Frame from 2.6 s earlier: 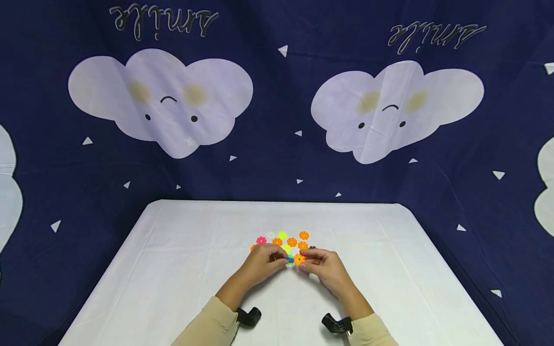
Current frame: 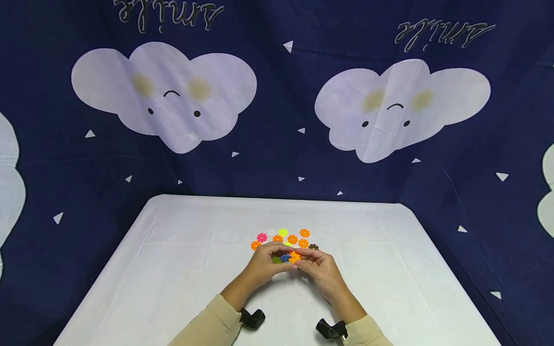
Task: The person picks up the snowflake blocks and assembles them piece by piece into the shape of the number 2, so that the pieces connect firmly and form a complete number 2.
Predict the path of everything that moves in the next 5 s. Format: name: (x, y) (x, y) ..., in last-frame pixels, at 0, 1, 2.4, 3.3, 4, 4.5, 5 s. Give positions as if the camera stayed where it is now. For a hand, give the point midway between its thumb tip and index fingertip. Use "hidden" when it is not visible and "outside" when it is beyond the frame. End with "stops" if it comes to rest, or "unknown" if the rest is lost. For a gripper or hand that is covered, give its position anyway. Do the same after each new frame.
blue snowflake block: (286, 259) (272, 247) stops
orange snowflake block: (294, 258) (281, 245) (284, 250) stops
left hand: (297, 259) (283, 246) (285, 251) (286, 254) stops
right hand: (297, 258) (301, 253) (297, 246) (295, 251) stops

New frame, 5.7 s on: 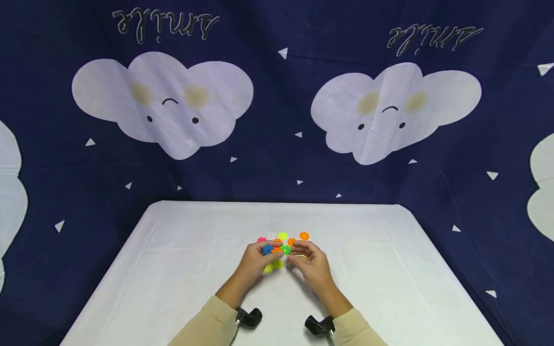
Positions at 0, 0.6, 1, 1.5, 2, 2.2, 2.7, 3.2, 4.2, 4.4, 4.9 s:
yellow snowflake block: (278, 264) (278, 264) (278, 264) (280, 265) (285, 262) (287, 258) (292, 250) stops
right hand: (292, 252) (282, 264) (279, 266) (279, 266) (284, 261) (287, 259) (293, 251) stops

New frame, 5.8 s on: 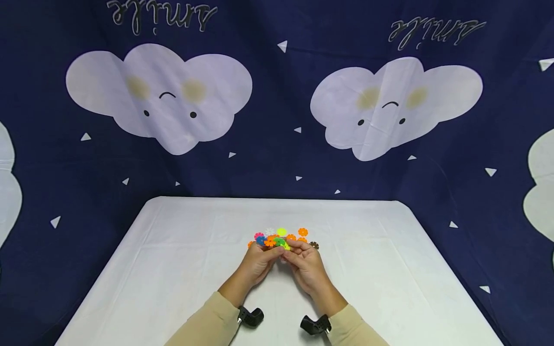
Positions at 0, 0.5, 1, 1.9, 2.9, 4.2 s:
blue snowflake block: (261, 240) (248, 233) (247, 230) (248, 234) (256, 237) (258, 236)
orange snowflake block: (270, 242) (256, 232) (255, 230) (256, 233) (263, 238) (266, 236)
green snowflake block: (280, 241) (265, 229) (265, 229) (264, 231) (273, 237) (276, 236)
yellow snowflake block: (286, 246) (273, 234) (271, 233) (271, 237) (279, 243) (281, 241)
yellow snowflake block: hidden (305, 251) (306, 250) (297, 249) (286, 248) (286, 246)
left hand: (285, 244) (272, 231) (272, 234) (272, 236) (280, 242) (283, 242)
right hand: (285, 247) (304, 236) (306, 249) (299, 249) (287, 250) (288, 248)

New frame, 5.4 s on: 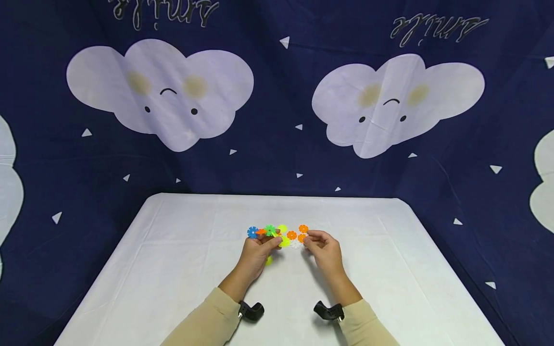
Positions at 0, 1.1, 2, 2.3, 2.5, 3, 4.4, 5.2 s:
blue snowflake block: (253, 233) (252, 232) (251, 232) (251, 232) (249, 234) (253, 242) (259, 248) (257, 246)
orange snowflake block: (261, 232) (260, 231) (260, 231) (260, 231) (258, 232) (261, 238) stops
dark brown snowflake block: hidden (313, 243) (290, 249) (287, 249) (286, 247) (285, 244) stops
right hand: (307, 237) (314, 244) (291, 251) (289, 251) (287, 250) (286, 247) stops

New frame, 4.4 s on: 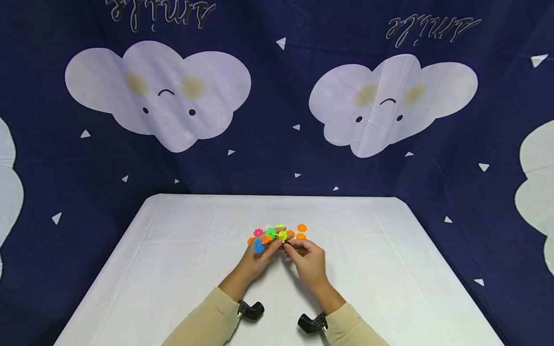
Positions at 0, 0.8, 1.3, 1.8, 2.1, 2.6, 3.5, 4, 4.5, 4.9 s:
blue snowflake block: (258, 247) (256, 245) (253, 243) (243, 231) (242, 231) (244, 232) (245, 234) (246, 235) (244, 239) (245, 240)
orange snowflake block: (266, 240) (262, 238) (260, 236) (250, 227) (249, 227) (251, 228) (253, 229) (253, 231) stops
green snowflake block: (271, 234) (269, 233) (266, 231) (257, 224) stops
yellow snowflake block: (277, 235) (276, 235) (272, 233) (265, 227) stops
yellow snowflake block: (283, 235) (282, 237) (279, 234) (273, 230) stops
dark brown snowflake block: (285, 242) (284, 241) (281, 240) (275, 237) stops
orange snowflake block: (300, 236) (300, 236) (300, 236) (300, 236) (300, 236) (300, 236) (300, 238) (290, 240) (284, 242) (282, 243)
left hand: (285, 237) (284, 238) (281, 234) (274, 227) (272, 227) (274, 228) (275, 228) (274, 226) stops
right hand: (286, 246) (287, 244) (284, 244) (288, 245) (299, 240) (304, 239) (300, 240) (291, 242) (287, 241) (284, 243)

